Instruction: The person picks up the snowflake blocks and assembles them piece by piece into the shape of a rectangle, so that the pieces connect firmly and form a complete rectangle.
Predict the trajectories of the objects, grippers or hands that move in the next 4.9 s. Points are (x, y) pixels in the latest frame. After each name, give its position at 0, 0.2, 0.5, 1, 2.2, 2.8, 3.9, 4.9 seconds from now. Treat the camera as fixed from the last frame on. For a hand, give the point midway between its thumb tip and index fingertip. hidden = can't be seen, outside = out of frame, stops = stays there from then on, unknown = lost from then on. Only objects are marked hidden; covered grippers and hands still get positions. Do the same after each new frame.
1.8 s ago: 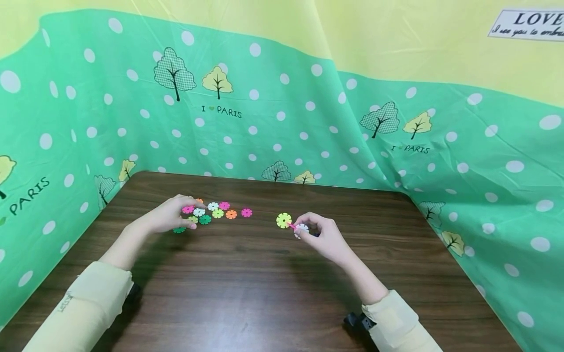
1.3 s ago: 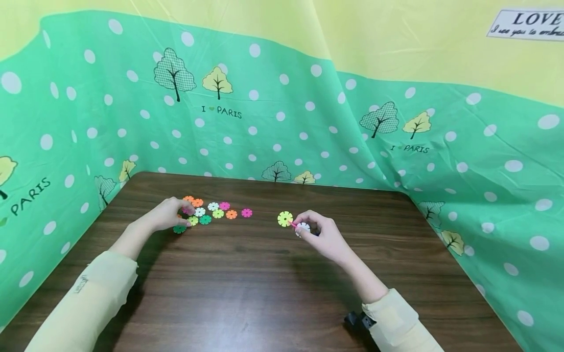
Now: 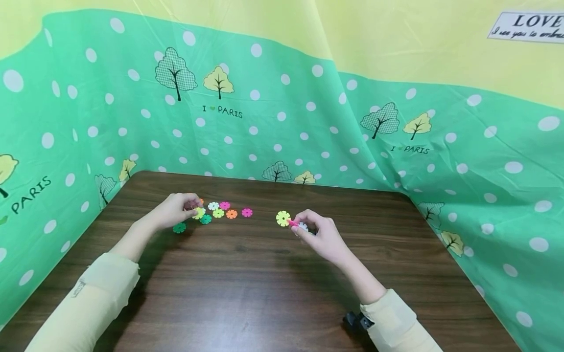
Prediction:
yellow snowflake block: (199, 212) (206, 208) (220, 203) (242, 198) (268, 213) stops
left hand: (207, 212) (214, 207) (227, 201) (248, 199) (275, 211) (277, 212) (278, 211) (264, 202)
right hand: (302, 229) (302, 229) (302, 227) (301, 223) (291, 224) stops

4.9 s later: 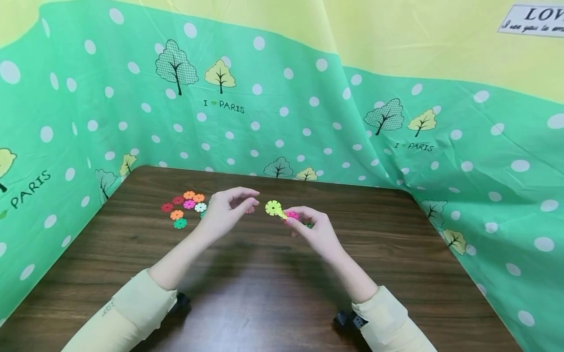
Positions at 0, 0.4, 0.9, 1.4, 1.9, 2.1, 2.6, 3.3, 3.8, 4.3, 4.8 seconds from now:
multicolored snowflake block chain: (300, 220) (304, 225) (303, 231) (304, 230) (305, 228) (306, 227) (307, 229) (309, 227) (307, 227) (295, 224) (292, 224)
yellow snowflake block: (273, 207) (286, 203) (300, 200) (299, 200) (296, 200) (294, 203) (292, 206) (291, 212) (288, 209) (281, 210) (278, 211)
green snowflake block: (181, 223) (181, 223) (181, 223) (181, 223) (180, 223) (179, 222) (188, 208) (219, 190) (240, 193) (258, 198) (269, 202)
left hand: (266, 199) (241, 204) (210, 213) (196, 225) (192, 228) (192, 227) (200, 213) (231, 195) (250, 192) (268, 197) (277, 201)
right hand: (293, 219) (304, 217) (311, 217) (311, 215) (310, 214) (310, 214) (309, 214) (304, 221) (300, 221) (294, 221) (291, 221)

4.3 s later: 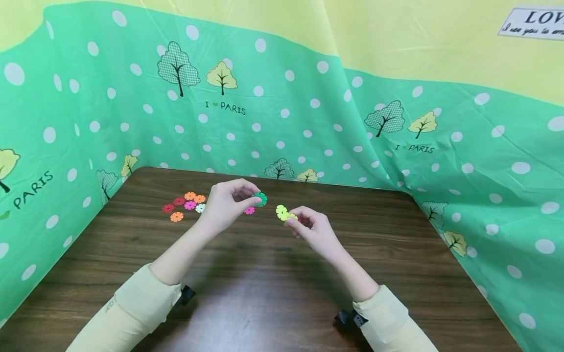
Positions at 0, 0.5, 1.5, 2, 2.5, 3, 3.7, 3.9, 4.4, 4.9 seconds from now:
multicolored snowflake block chain: (296, 225) (293, 225) (292, 233) (293, 236) (296, 238) (298, 242) stops
yellow snowflake block: (282, 211) (279, 212) (278, 217) (281, 210) (296, 207) (302, 212) stops
green snowflake block: (260, 199) (270, 203) (274, 209) (277, 203) (296, 198) (303, 202) (300, 204) (300, 205) stops
left hand: (269, 198) (278, 203) (281, 208) (277, 198) (248, 189) (230, 193) (218, 214) (216, 217) stops
right hand: (295, 222) (292, 222) (291, 227) (292, 222) (305, 217) (309, 211) stops

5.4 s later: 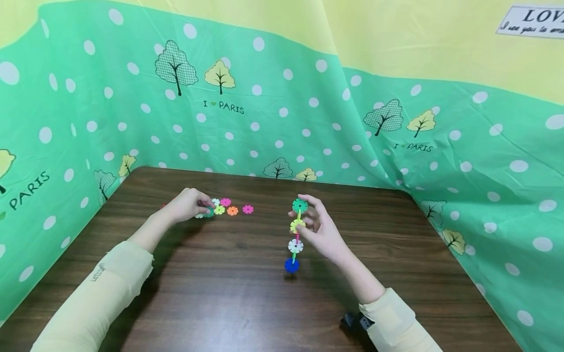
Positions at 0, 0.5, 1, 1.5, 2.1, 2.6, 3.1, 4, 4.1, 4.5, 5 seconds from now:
multicolored snowflake block chain: (295, 245) (292, 247) (289, 243) (287, 240) (283, 234) (280, 230) (283, 236) (276, 224) (275, 224) (277, 226) (285, 243)
yellow snowflake block: (299, 216) (296, 217) (295, 217) (293, 215) (287, 213) (281, 213) (284, 214) (280, 214) (280, 215) (281, 216) (291, 219)
green snowflake block: (300, 205) (298, 207) (296, 208) (294, 206) (289, 205) (284, 205) (285, 206) (282, 208) (282, 209) (284, 210) (293, 209)
green snowflake block: (209, 212) (216, 202) (229, 196) (248, 199) (265, 203) (269, 203) (273, 205) (274, 209) (274, 209) (276, 210) (282, 211)
left hand: (219, 212) (224, 202) (238, 195) (256, 197) (273, 198) (276, 198) (279, 200) (280, 203) (280, 203) (281, 204) (272, 200)
right hand: (305, 212) (303, 213) (302, 215) (299, 214) (295, 211) (290, 211) (295, 206) (293, 212) (293, 212) (294, 213) (302, 213)

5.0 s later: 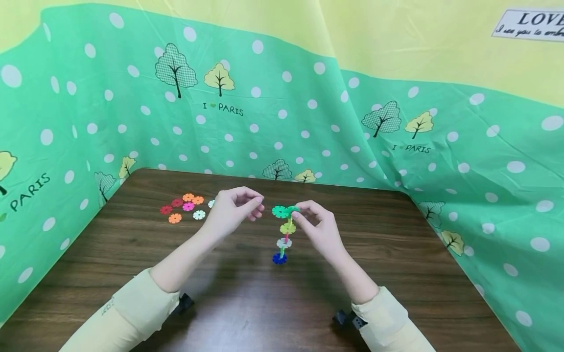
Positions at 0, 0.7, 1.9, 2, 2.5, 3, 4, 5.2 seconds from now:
multicolored snowflake block chain: (284, 243) (301, 248) (301, 248) (300, 248) (299, 250) (295, 250) (288, 245) (287, 248)
yellow snowflake block: (290, 220) (303, 220) (302, 221) (302, 222) (301, 224) (298, 222) (294, 221) hidden
green snowflake block: (292, 209) (303, 209) (302, 211) (302, 211) (300, 212) (298, 212) (297, 212) (294, 213)
green snowflake block: (280, 211) (292, 211) (292, 213) (291, 214) (290, 216) (288, 214) (285, 211) (280, 213)
white snowflake block: (199, 214) (199, 214) (199, 215) (198, 215) (197, 217) (198, 212) (239, 201) (268, 211)
left hand: (271, 201) (232, 204) (208, 217) (207, 218) (205, 220) (208, 212) (246, 201) (274, 211)

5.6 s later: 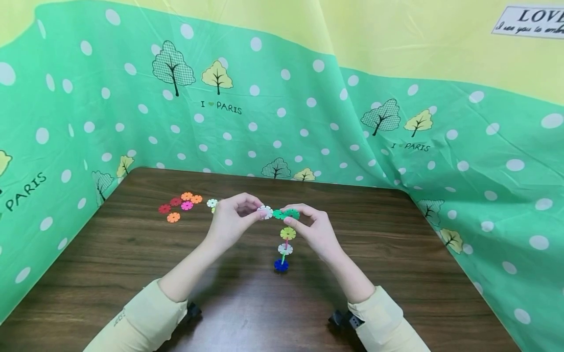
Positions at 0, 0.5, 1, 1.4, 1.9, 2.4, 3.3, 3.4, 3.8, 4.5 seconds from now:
green snowflake block: (279, 214) (278, 215) (278, 220) (278, 221) (276, 222) (275, 225) (288, 220) stops
white snowflake block: (266, 212) (266, 214) (267, 219) (268, 220) (266, 219) (265, 222) (278, 218) stops
left hand: (273, 211) (274, 213) (275, 218) (275, 220) (274, 219) (272, 221) (214, 209) (209, 209) (194, 213) (183, 218)
right hand: (291, 216) (290, 217) (290, 221) (289, 223) (287, 223) (282, 225) (296, 220) stops

